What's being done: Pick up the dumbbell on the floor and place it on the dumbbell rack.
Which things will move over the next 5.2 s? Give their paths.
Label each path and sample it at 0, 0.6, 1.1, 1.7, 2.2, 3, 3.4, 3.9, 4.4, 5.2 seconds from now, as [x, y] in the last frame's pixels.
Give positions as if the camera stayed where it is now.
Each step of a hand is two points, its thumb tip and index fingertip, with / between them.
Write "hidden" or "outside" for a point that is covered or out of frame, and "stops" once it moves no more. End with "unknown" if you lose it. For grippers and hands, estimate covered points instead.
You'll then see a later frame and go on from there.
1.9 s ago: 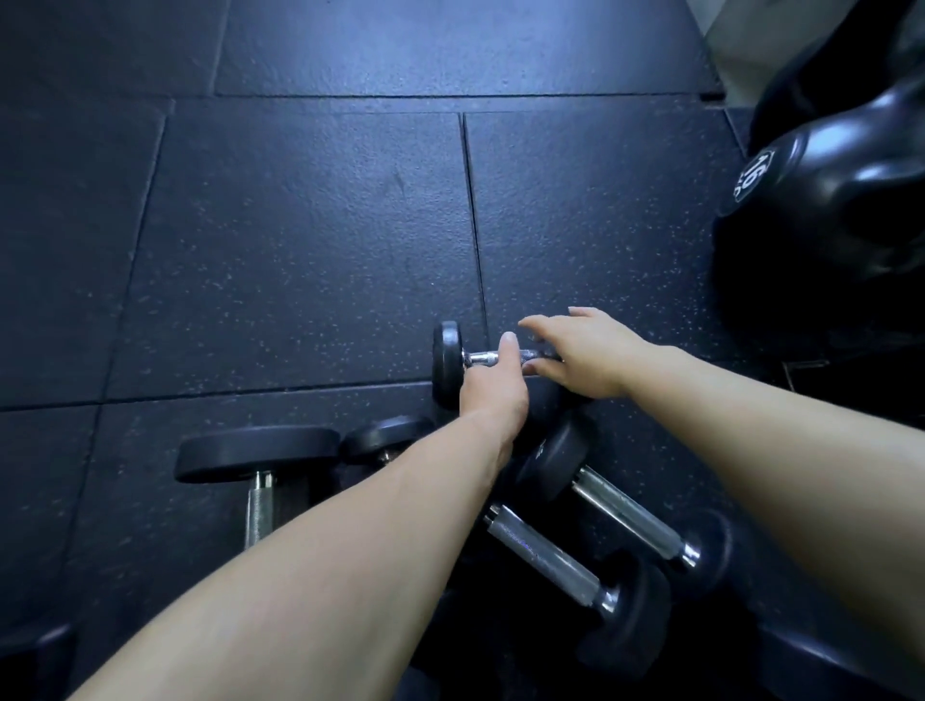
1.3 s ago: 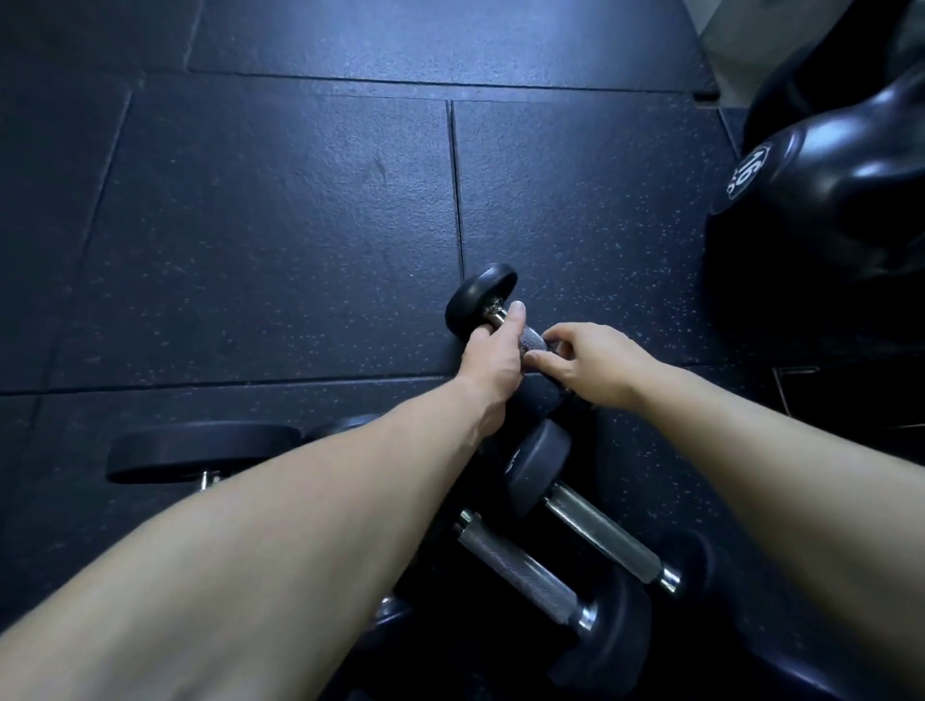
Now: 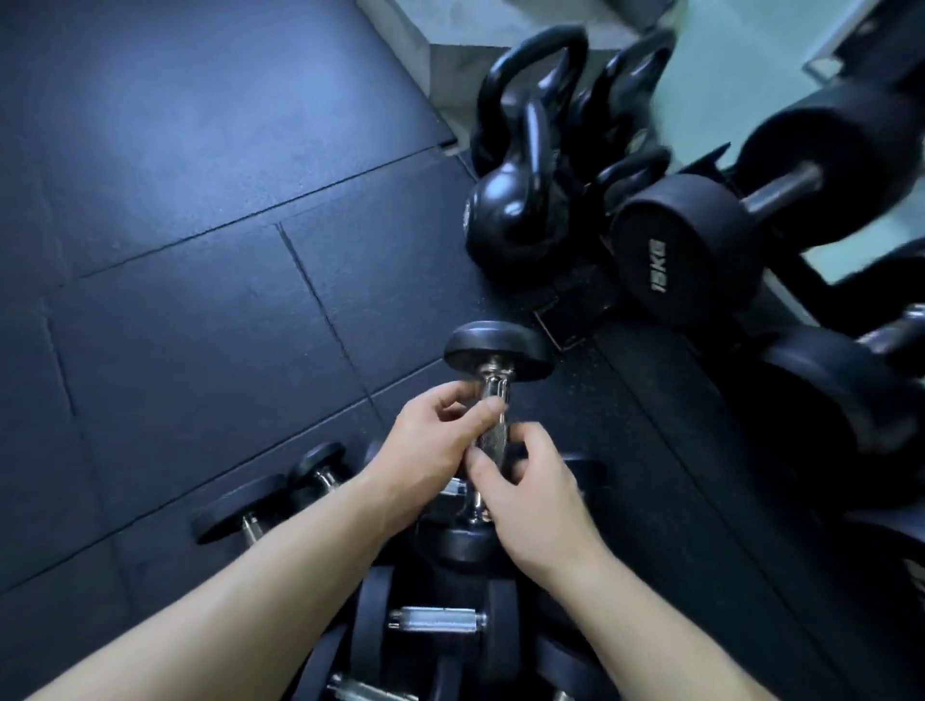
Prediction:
small black dumbbell with contoured chrome handle: [488, 441] outside outside outside outside outside outside stops
left hand: [499, 405]/[505, 402] outside unknown
right hand: [466, 447]/[487, 451] outside unknown

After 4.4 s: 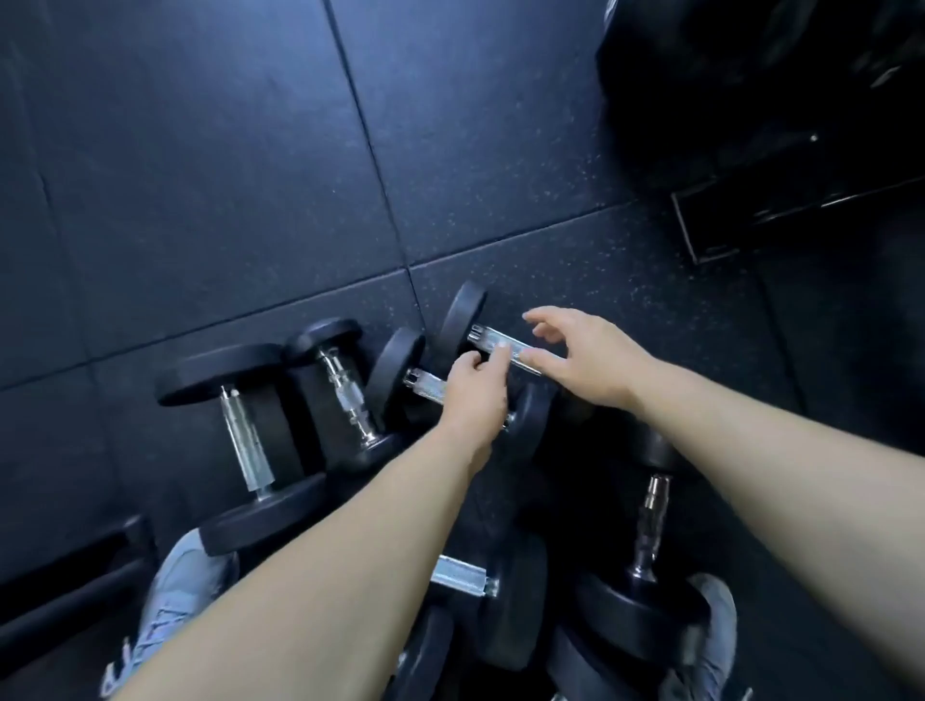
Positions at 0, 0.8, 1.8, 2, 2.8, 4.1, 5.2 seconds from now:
left hand: [516, 338]/[506, 363] [517, 330]/[506, 323] unknown
right hand: [517, 355]/[522, 319] [519, 361]/[499, 324] unknown

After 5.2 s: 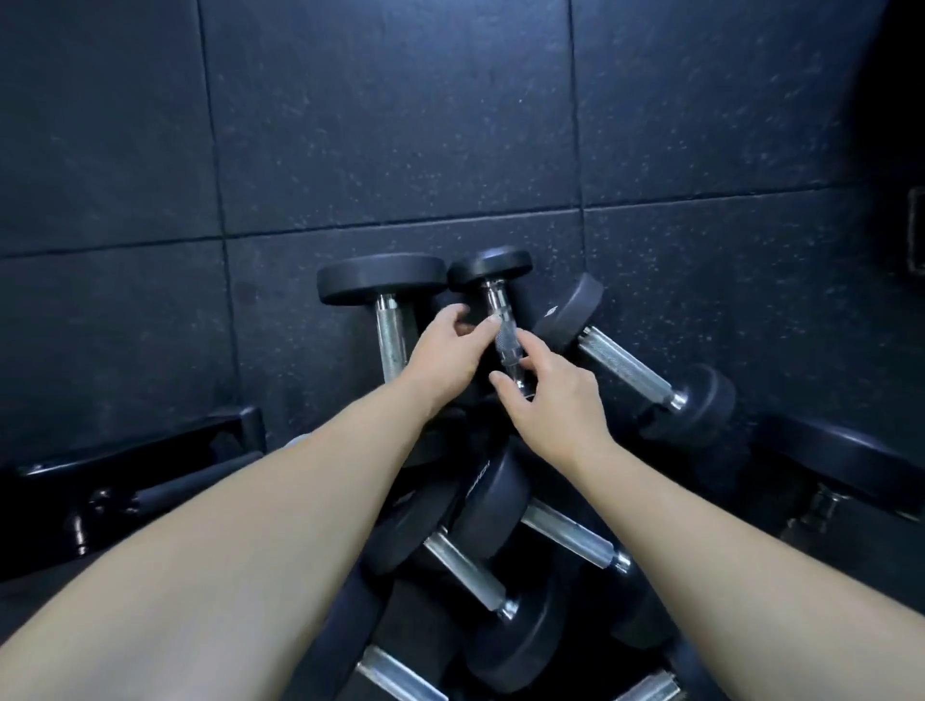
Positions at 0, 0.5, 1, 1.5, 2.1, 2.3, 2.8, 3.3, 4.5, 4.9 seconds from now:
small black dumbbell with contoured chrome handle: [506, 335] [504, 338] [509, 335] outside hidden hidden hidden hidden hidden hidden
left hand: [506, 312]/[473, 309] [502, 309]/[506, 312] [524, 291]/[519, 292] unknown
right hand: [496, 368]/[515, 328] [497, 352]/[525, 316] [495, 349]/[518, 304] outside unknown

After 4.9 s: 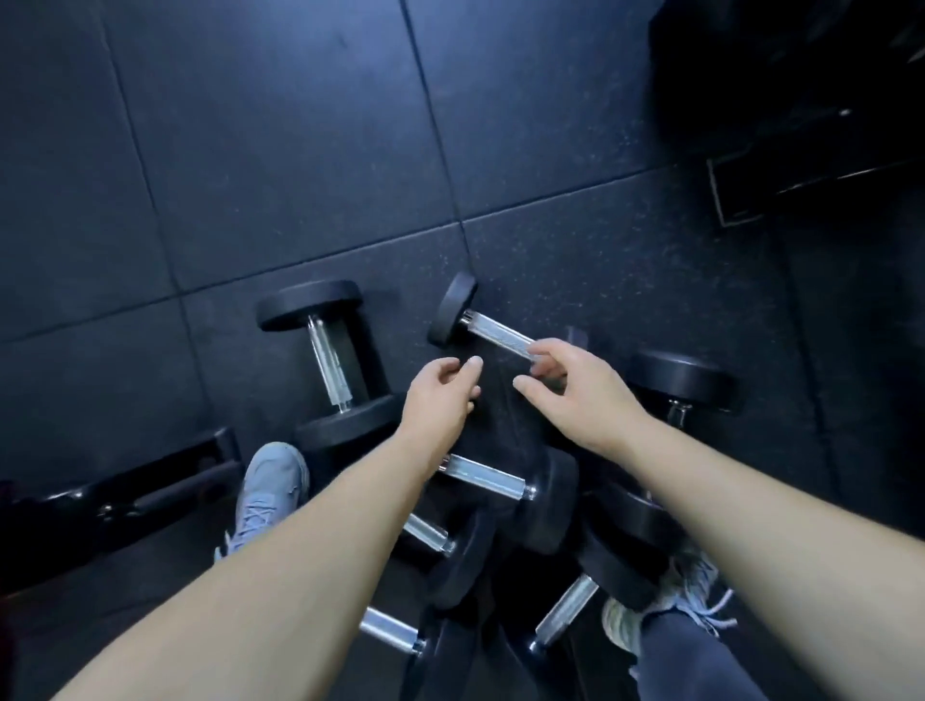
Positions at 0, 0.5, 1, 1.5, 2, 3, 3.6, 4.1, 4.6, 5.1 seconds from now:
medium black dumbbell with straight chrome handle: [506, 338] [500, 334] [514, 344] [878, 456] hidden hidden hidden hidden hidden hidden
left hand: [481, 360]/[467, 366] [489, 321]/[491, 324] [508, 319]/[507, 318] [904, 372]/[889, 353] unknown
right hand: [514, 383]/[522, 355] [502, 347]/[490, 306] [512, 356]/[494, 316] [850, 471]/outside unknown

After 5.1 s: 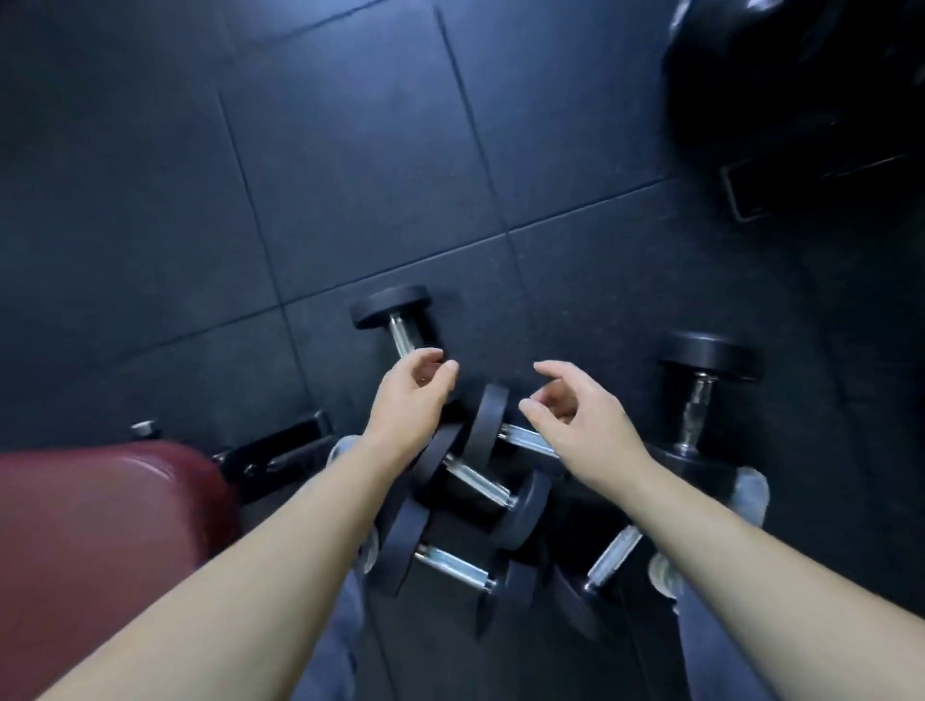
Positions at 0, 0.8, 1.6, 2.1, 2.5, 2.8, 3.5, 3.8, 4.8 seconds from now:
large black dumbbell with straight chrome handle: [405, 340] [404, 353] [434, 330] [866, 446] hidden hidden hidden hidden hidden
left hand: [458, 365]/[451, 361] [410, 338]/[406, 329] [443, 321]/[444, 299] outside unknown
right hand: [522, 406]/[527, 372] [400, 368]/[403, 318] [426, 347]/[440, 284] [789, 464]/outside unknown

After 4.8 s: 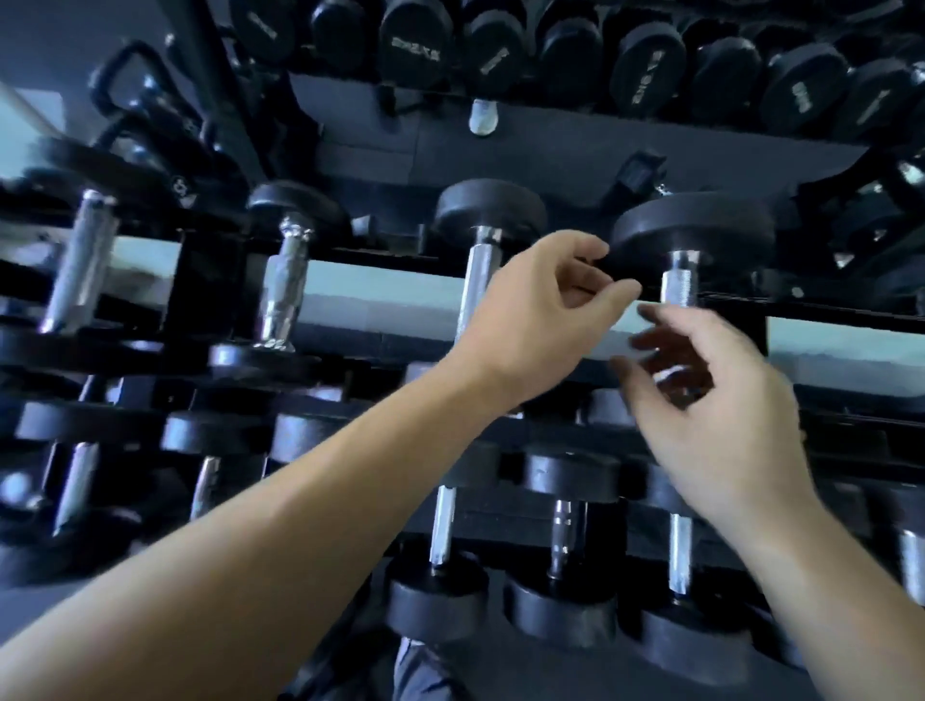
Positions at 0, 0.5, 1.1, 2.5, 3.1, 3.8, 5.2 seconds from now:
large black dumbbell with straight chrome handle: outside outside outside outside outside outside [868, 351]
left hand: [629, 287]/[604, 254] outside outside outside outside outside [914, 327]/[847, 310]
right hand: [615, 366]/[633, 315] outside outside outside outside outside [863, 377]/[866, 297]

